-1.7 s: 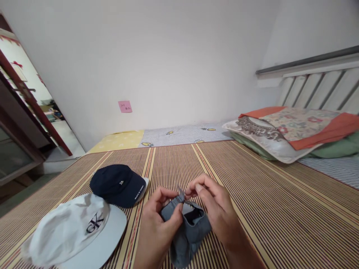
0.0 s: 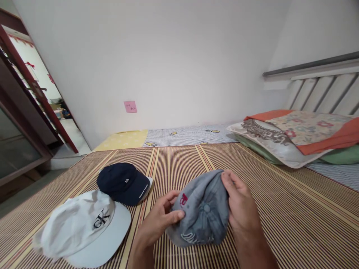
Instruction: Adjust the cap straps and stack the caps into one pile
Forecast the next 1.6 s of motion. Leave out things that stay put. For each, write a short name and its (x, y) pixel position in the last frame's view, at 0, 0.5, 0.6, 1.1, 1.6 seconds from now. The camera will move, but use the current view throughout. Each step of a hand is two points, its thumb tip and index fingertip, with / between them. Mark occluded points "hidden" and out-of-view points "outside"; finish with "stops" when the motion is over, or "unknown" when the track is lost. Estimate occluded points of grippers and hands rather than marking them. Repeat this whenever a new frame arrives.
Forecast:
gray baseball cap: (202, 211) (217, 193) (213, 187) (120, 174) (123, 183)
left hand: (184, 212)/(189, 196) (188, 210)/(189, 207) (179, 201)/(178, 201) (131, 199)/(123, 197) (131, 204)/(125, 197)
right hand: (221, 171)/(215, 177) (251, 169)/(241, 165) (245, 168)/(238, 168) (229, 169)/(223, 165) (201, 181)/(198, 180)

